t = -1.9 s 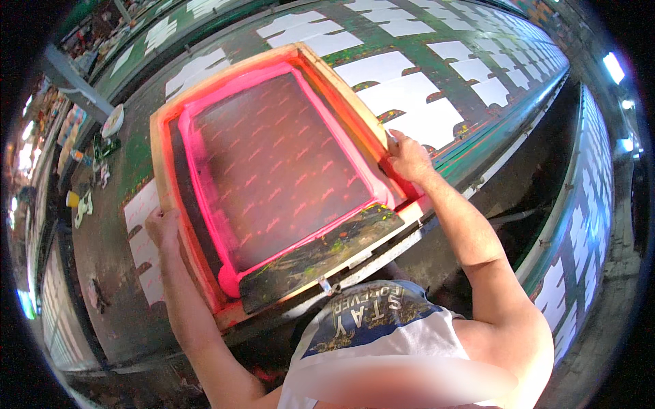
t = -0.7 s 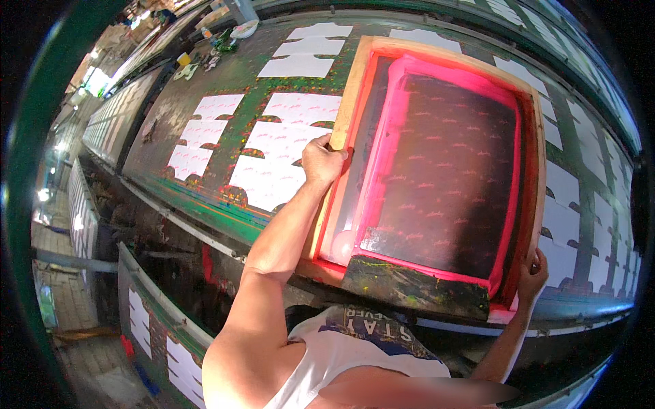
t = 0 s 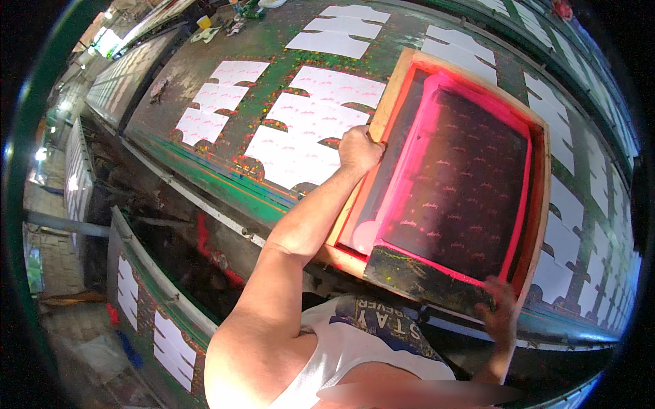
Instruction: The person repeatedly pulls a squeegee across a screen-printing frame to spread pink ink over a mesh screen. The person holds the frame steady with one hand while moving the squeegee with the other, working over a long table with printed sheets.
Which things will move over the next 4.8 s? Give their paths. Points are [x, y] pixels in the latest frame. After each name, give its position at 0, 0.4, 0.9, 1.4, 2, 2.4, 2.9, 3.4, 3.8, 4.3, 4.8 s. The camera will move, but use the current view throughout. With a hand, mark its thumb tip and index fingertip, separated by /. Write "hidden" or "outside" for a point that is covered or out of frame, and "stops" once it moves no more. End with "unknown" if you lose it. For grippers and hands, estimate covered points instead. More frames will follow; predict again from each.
wooden screen-printing frame with pink ink: [452, 184] [447, 182] [445, 176] [446, 184] [440, 178] [454, 183] [457, 185] [449, 181] [448, 173] [450, 178] [452, 183]
dark paint-stained squeegee: [430, 281] [436, 272] [459, 262] [480, 114] [488, 106] [468, 188] [429, 267] [466, 148] [470, 97] [456, 168] [430, 264]
left hand: [383, 146]/[373, 138] [377, 164]/[374, 148] [379, 163]/[380, 151] [368, 168]/[370, 153] [368, 169]/[368, 154] [371, 164]/[372, 151] [365, 158]/[362, 141] [355, 156]/[342, 140] [353, 160]/[339, 145] [357, 154]/[341, 147] [354, 159]/[344, 148]
right hand: [482, 307]/[488, 286] [466, 294]/[458, 279] [478, 269]/[474, 257] [497, 125]/[492, 114] [493, 107]/[490, 101] [484, 191]/[475, 179] [439, 279]/[438, 262] [478, 158]/[473, 151] [480, 104]/[474, 96] [472, 178]/[466, 166] [442, 271]/[438, 257]

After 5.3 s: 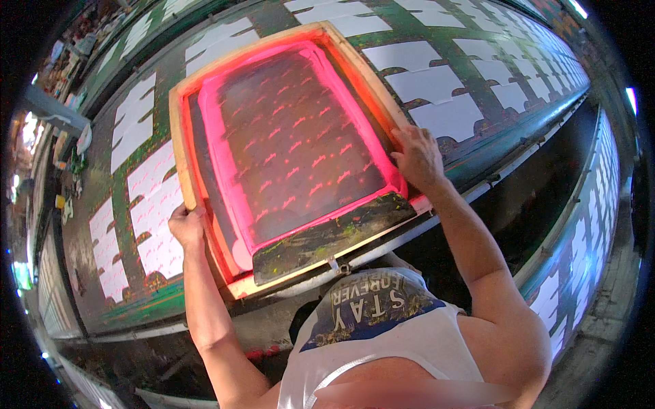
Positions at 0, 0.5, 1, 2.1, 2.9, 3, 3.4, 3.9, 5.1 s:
wooden screen-printing frame with pink ink: [292, 148] [321, 114] [406, 84] [417, 93] [419, 103] [418, 98] [417, 104] [412, 103] [421, 101]
dark paint-stained squeegee: [333, 237] [359, 223] [456, 178] [469, 156] [468, 157] [459, 145] [409, 72] [370, 28] [464, 152]
left hand: [199, 208]/[193, 201] [192, 190]/[183, 176] [325, 148]/[317, 146] [356, 138]/[348, 142] [354, 124]/[329, 126] [354, 125]/[328, 127] [351, 128]/[330, 134] [351, 132]/[330, 140] [348, 125]/[329, 126]
right hand: [392, 159]/[393, 137] [430, 128]/[431, 105] [488, 113]/[489, 96] [491, 158]/[480, 151] [473, 161]/[460, 151] [464, 147]/[451, 138] [413, 76]/[397, 67] [374, 29]/[367, 25] [465, 155]/[456, 148]

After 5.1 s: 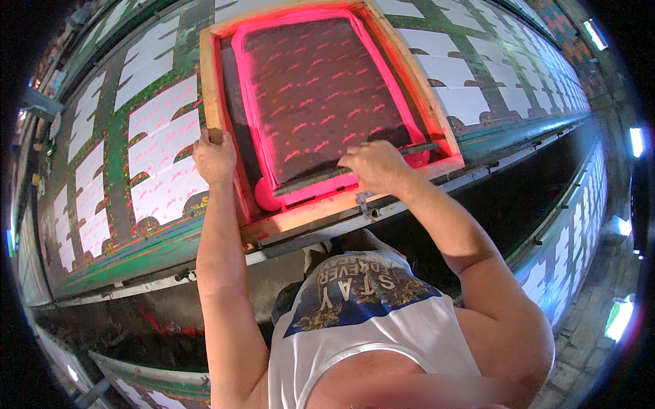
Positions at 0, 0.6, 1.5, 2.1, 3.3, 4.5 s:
wooden screen-printing frame with pink ink: [322, 102] [314, 104] [324, 97] [384, 78] [440, 79] [433, 79]
dark paint-stained squeegee: [356, 169] [373, 184] [360, 198] [422, 169] [474, 153] [467, 132]
left hand: [225, 133]/[209, 133] [212, 136]/[196, 153] [211, 153]/[204, 160] [255, 127]/[254, 126] [368, 104]/[357, 103] [371, 89]/[356, 87]
right hand: [356, 173]/[346, 163] [403, 172]/[401, 154] [423, 104]/[422, 83] [457, 86]/[456, 71] [495, 113]/[495, 97] [473, 134]/[462, 123]

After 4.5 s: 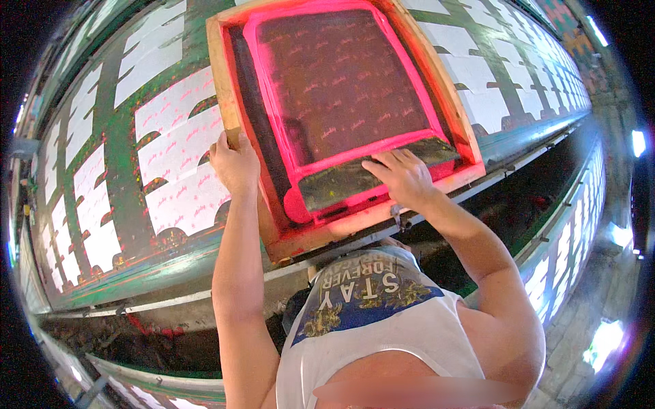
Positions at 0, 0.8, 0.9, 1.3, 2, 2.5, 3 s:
wooden screen-printing frame with pink ink: [338, 97] [335, 99] [334, 99] [335, 102] [344, 98] [338, 98] [354, 95]
dark paint-stained squeegee: [377, 173] [311, 7] [312, 7] [324, 30] [384, 181] [393, 197] [380, 201]
left hand: [243, 133]/[230, 131] [237, 149]/[217, 149] [238, 149]/[218, 150] [235, 147]/[218, 149] [243, 132]/[224, 133] [231, 133]/[211, 150] [223, 139]/[205, 159]
right hand: [387, 175]/[368, 162] [314, 12]/[303, 8] [313, 8]/[306, 6] [327, 30]/[314, 27] [385, 187]/[372, 174] [404, 223]/[397, 198] [452, 125]/[456, 102]

